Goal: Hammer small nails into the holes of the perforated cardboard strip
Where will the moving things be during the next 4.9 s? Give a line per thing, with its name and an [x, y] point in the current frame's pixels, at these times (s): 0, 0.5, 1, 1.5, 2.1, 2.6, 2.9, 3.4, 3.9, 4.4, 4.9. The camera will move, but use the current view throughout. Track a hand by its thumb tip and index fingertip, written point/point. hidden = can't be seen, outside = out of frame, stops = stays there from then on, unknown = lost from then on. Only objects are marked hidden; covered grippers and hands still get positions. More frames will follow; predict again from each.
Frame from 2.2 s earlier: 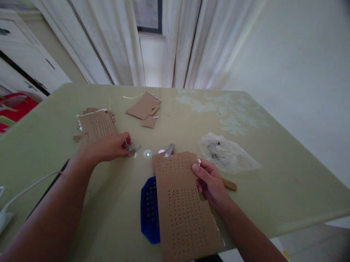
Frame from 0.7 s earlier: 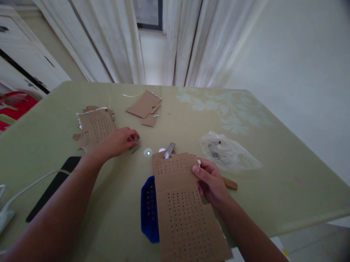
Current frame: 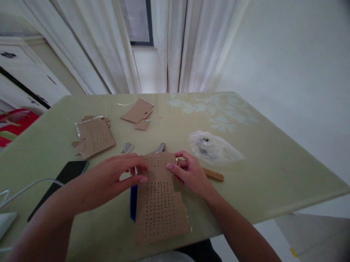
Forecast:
perforated cardboard strip: [160, 197] [160, 198] [154, 194] [154, 195] [162, 186] [162, 188] [162, 188] [162, 188] [162, 188] [164, 189] [164, 189]
wooden-handled hammer: [186, 164] [186, 164] [186, 164] [186, 164] [192, 161] [205, 141] [247, 147] [234, 147] [192, 163] [186, 168] [185, 170]
small metal nail: hidden hidden hidden hidden hidden hidden hidden [126, 149] [130, 161] [134, 162] hidden
left hand: [144, 172]/[144, 169] [131, 152]/[132, 152] [135, 157]/[137, 160] [134, 183]/[140, 162] [156, 223]/[170, 196] [132, 155]/[135, 152] [133, 156]/[137, 156] [124, 150]/[128, 150] [132, 159]/[137, 164] [135, 161]/[140, 166] [137, 160]/[142, 164]
right hand: [167, 162]/[171, 160] [177, 151]/[174, 156] [167, 164]/[170, 163] [178, 166]/[172, 155] [180, 154]/[180, 153] [202, 142]/[205, 140] [245, 148]/[230, 148] [231, 145]/[222, 146] [181, 154]/[190, 157] [172, 158]/[184, 161] [171, 159]/[183, 163]

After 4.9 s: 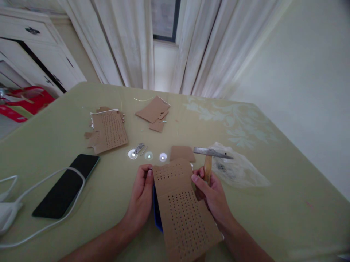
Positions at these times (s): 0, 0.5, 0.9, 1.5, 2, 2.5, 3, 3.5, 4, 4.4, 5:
wooden-handled hammer: [207, 190] [206, 191] [206, 192] [204, 192] [204, 192] [203, 192] [203, 192] [203, 193] [203, 193] [203, 192] [222, 193]
small metal nail: hidden hidden hidden [144, 168] [153, 173] [158, 174] [157, 174] [157, 173] [157, 174] [158, 174] [161, 177]
left hand: [154, 168]/[156, 171] [153, 169]/[156, 173] [154, 166]/[155, 171] [144, 166]/[141, 165] [154, 173]/[155, 175] [158, 175]/[159, 176] [155, 175]/[157, 177] [156, 174]/[158, 176] [156, 175]/[158, 176] [156, 175]/[158, 177] [159, 175]/[160, 181]
right hand: [192, 174]/[200, 178] [192, 176]/[199, 180] [192, 178]/[199, 182] [188, 181]/[197, 180] [187, 182]/[198, 180] [188, 182]/[198, 181] [187, 182]/[198, 181] [188, 181]/[197, 180] [187, 182]/[198, 180] [187, 181]/[198, 180] [208, 176]/[204, 186]

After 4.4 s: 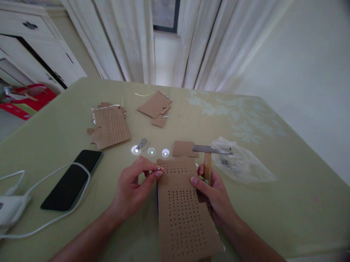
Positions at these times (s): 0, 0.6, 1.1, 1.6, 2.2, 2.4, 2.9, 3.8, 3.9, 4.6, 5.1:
wooden-handled hammer: [207, 188] [228, 188] [211, 180] [206, 185] [202, 184] [207, 178] [203, 185] [217, 179] [216, 177] [209, 176] [208, 177]
small metal nail: hidden hidden hidden hidden hidden hidden hidden hidden [146, 151] [160, 172] [163, 175]
left hand: [159, 170]/[161, 172] [162, 171]/[163, 176] [162, 170]/[164, 176] [162, 169]/[164, 175] [169, 178]/[168, 161] [169, 178]/[168, 162] [168, 182]/[168, 165] [148, 152]/[148, 155] [146, 152]/[146, 155] [160, 173]/[162, 174] [163, 175]/[167, 176]
right hand: [191, 177]/[201, 175] [213, 171]/[209, 182] [189, 179]/[197, 191] [188, 182]/[202, 197] [185, 181]/[198, 195] [184, 178]/[197, 193] [182, 182]/[195, 194] [213, 150]/[209, 159] [212, 149]/[209, 158] [205, 151]/[199, 158] [203, 151]/[198, 158]

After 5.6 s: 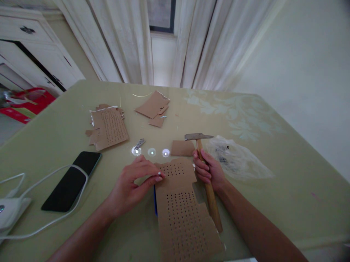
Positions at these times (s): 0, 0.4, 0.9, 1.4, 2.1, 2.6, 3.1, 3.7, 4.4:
wooden-handled hammer: [206, 175] [211, 173] [213, 164] [207, 179] [208, 160] [198, 156] [197, 156] stops
small metal nail: [162, 175] [163, 177] [163, 177] [163, 178] [164, 180] [152, 166] [149, 164] [149, 163] [156, 170]
left hand: [162, 176]/[164, 178] [162, 178]/[165, 179] [164, 177]/[167, 180] [160, 177]/[165, 182] [163, 180]/[167, 182] [151, 162]/[155, 165] [146, 162]/[151, 165] [146, 162]/[151, 164] [157, 171]/[160, 174]
right hand: [200, 149]/[196, 157] [206, 147]/[199, 157] [192, 166]/[191, 170] [186, 181]/[188, 183] [189, 161]/[199, 168] [180, 167]/[187, 158] [176, 164]/[185, 154] [173, 163]/[183, 153] [172, 161]/[182, 154]

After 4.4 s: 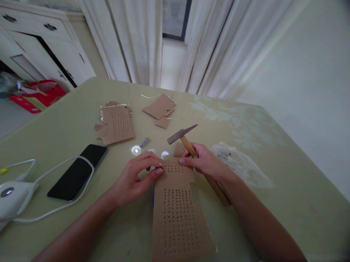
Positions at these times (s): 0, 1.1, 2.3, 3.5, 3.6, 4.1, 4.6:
wooden-handled hammer: [200, 161] [208, 176] [206, 175] [207, 167] stops
small metal nail: hidden hidden hidden hidden [148, 151] [158, 166] [163, 170]
left hand: [162, 169]/[164, 172] [161, 172]/[165, 176] [165, 184]/[164, 172] [147, 150]/[146, 152] [146, 152]/[146, 155] [158, 165]/[160, 167] [162, 169]/[166, 171]
right hand: [177, 162]/[185, 156] [187, 174]/[189, 181] [184, 174]/[185, 178] [189, 161]/[193, 171] [189, 161]/[193, 171] [192, 160]/[197, 170] [190, 162]/[197, 173]

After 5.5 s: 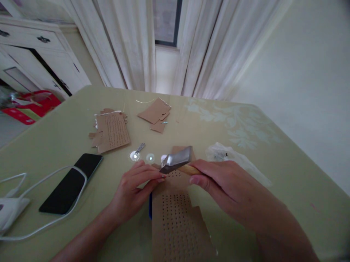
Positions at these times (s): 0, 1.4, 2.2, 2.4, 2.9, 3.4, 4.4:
wooden-handled hammer: [211, 178] [194, 165] [192, 163] [192, 163] [204, 177] [207, 183] [201, 177]
small metal nail: [164, 177] [142, 167] [157, 174] [158, 174] [157, 177] stops
left hand: [160, 177]/[164, 180] [141, 168]/[147, 169] [157, 174]/[160, 175] [157, 175]/[161, 175] [157, 177]/[160, 179] [156, 176]/[160, 180] [160, 184]/[162, 174]
right hand: [189, 175]/[190, 182] [171, 168]/[181, 159] [172, 172]/[181, 163] [172, 167]/[182, 163] [184, 174]/[188, 183] [183, 179]/[181, 183] [180, 175]/[180, 182]

